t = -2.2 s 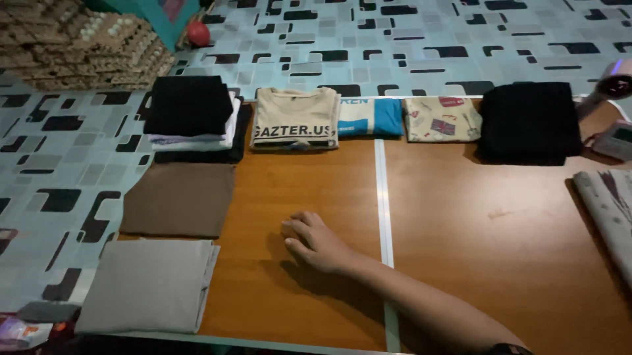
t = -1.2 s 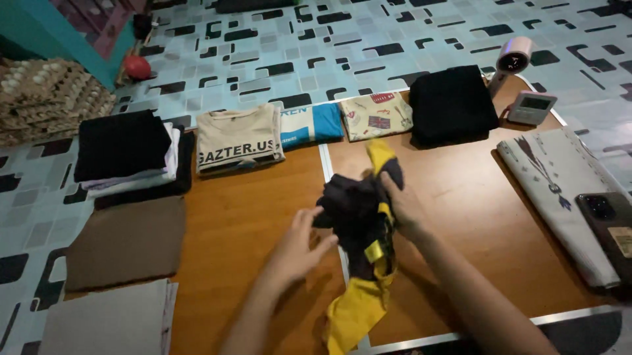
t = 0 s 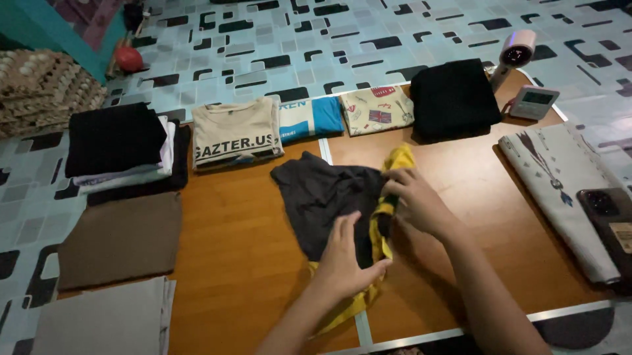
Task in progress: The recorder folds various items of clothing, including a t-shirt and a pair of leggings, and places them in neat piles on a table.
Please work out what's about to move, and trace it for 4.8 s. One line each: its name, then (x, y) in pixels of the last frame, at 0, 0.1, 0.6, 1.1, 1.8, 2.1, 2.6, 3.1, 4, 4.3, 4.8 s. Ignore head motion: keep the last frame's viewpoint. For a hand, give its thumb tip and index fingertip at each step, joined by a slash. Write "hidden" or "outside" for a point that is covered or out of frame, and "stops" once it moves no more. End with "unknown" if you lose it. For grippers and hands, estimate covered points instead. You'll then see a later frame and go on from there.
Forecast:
dark Superman t-shirt with yellow sleeves: (338, 212) (331, 217) (334, 241) (346, 188) (364, 223) (357, 219) (352, 248) (346, 239) (344, 218) (332, 205) (343, 223)
left hand: (386, 258)/(360, 217) (388, 250)/(359, 205) (295, 180)/(305, 170) (255, 243)/(256, 220) (322, 303)/(320, 287) (301, 294)/(300, 265) (274, 240)/(276, 232) (274, 217)/(267, 211) (251, 222)/(251, 197) (220, 192)/(221, 169) (297, 251)/(301, 231)
right hand: (398, 206)/(384, 191) (386, 214)/(374, 194) (390, 248)/(377, 218) (468, 209)/(445, 194) (375, 328)/(345, 262) (425, 279)/(383, 250) (445, 205)/(442, 201) (414, 197)/(422, 191) (461, 190)/(453, 181) (452, 173)/(450, 168) (421, 196)/(431, 197)

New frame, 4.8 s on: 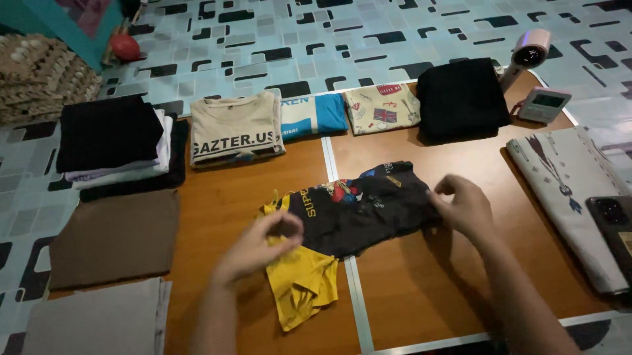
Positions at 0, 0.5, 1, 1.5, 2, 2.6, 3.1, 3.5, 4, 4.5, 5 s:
left hand: (300, 251)/(303, 230) (342, 240)/(324, 194) (338, 238)/(320, 188) (271, 192)/(257, 200) (258, 191)/(248, 193) (328, 211)/(310, 178) (328, 219)/(309, 181) (341, 239)/(323, 189) (343, 245)/(326, 193) (341, 238)/(326, 193) (342, 245)/(315, 187)
right hand: (426, 196)/(435, 197) (411, 160)/(419, 160) (328, 214)/(326, 182) (375, 189)/(382, 159) (373, 188)/(380, 159) (325, 226)/(324, 191) (409, 175)/(413, 151) (419, 166)/(428, 166) (422, 165)/(430, 170) (411, 176)/(412, 173) (412, 175)/(427, 155)

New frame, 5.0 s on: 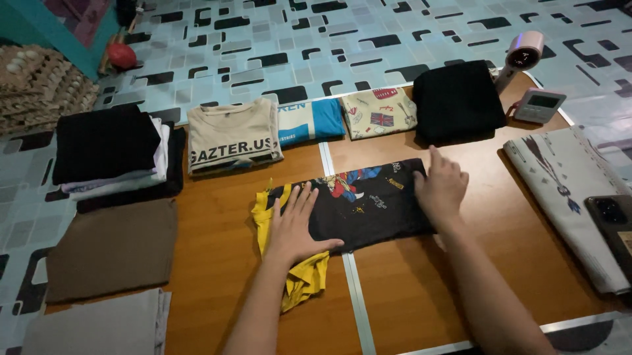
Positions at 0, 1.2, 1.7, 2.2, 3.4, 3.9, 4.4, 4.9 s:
left hand: (340, 247)/(312, 189) (305, 276)/(300, 255) (303, 268)/(295, 260) (323, 248)/(304, 230) (327, 203)/(312, 175) (325, 204)/(309, 174) (324, 204)/(311, 174) (324, 203)/(304, 174)
right hand: (408, 177)/(423, 157) (386, 183)/(396, 157) (384, 183)/(395, 157) (368, 190)/(377, 160) (378, 188)/(389, 158) (333, 213)/(331, 182) (368, 183)/(385, 152) (378, 183)/(386, 156)

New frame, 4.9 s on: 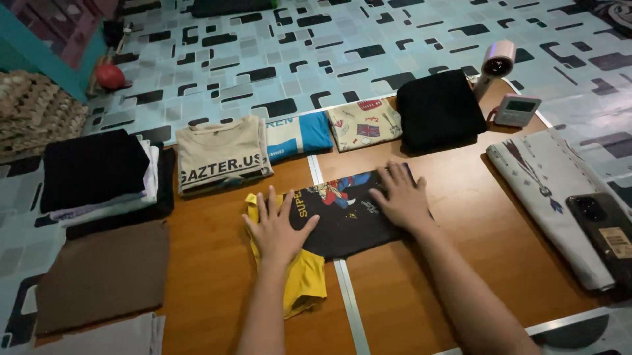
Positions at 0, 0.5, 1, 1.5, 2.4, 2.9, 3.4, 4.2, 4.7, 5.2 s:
dark Superman t-shirt with yellow sleeves: (337, 219) (336, 221) (337, 220) (338, 222) (340, 223) (339, 224) (348, 229) stops
left hand: (316, 217)/(294, 188) (317, 221)/(292, 189) (266, 204)/(253, 194) (261, 205)/(250, 204) (321, 219)/(304, 189) (320, 220)/(303, 189) (330, 226)/(322, 195) (364, 215)/(354, 184) (314, 225)/(303, 196) (316, 228)/(303, 197)
right hand: (368, 194)/(375, 166) (325, 226)/(322, 194) (377, 189)/(386, 163) (382, 191)/(390, 165) (380, 192)/(393, 165) (345, 220)/(345, 188) (335, 218)/(343, 188) (381, 193)/(392, 164) (370, 198)/(382, 168) (361, 217)/(366, 183)

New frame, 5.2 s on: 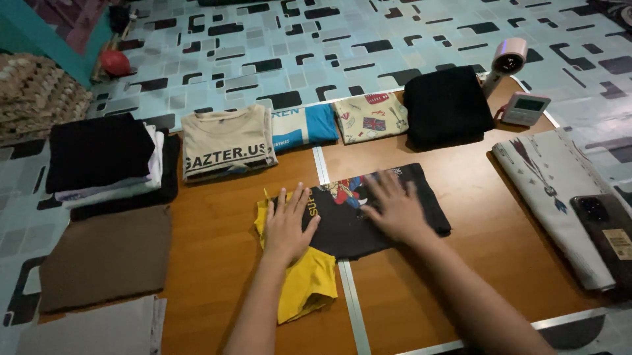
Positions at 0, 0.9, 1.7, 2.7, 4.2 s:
dark Superman t-shirt with yellow sleeves: (346, 222) (351, 223) (359, 218) stops
left hand: (317, 219)/(306, 188) (299, 245)/(304, 245) (295, 224)/(288, 229) (316, 222)/(313, 200) (331, 232)/(320, 200)
right hand: (362, 209)/(368, 175) (337, 291)/(317, 276) (341, 226)/(348, 196) (325, 234)/(327, 201) (349, 232)/(360, 187)

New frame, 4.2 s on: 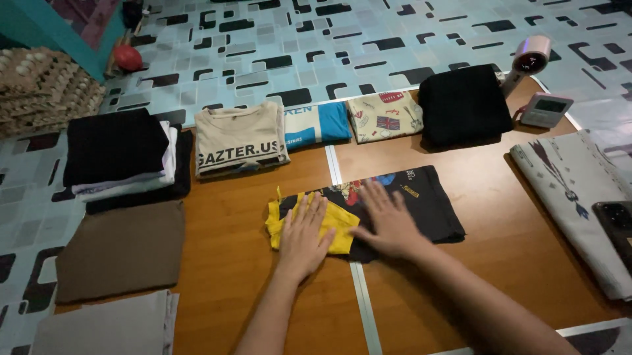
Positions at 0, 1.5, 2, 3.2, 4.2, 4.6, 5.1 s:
left hand: (333, 230)/(323, 197) (293, 222)/(291, 210) (301, 230)/(296, 225) (331, 238)/(321, 250) (334, 224)/(326, 205) (354, 245)/(343, 211) (340, 237)/(336, 205)
right hand: (351, 230)/(364, 186) (307, 281)/(311, 227) (327, 286)/(316, 263) (352, 241)/(357, 206) (354, 250)/(367, 211) (343, 252)/(351, 210) (378, 235)/(379, 201)

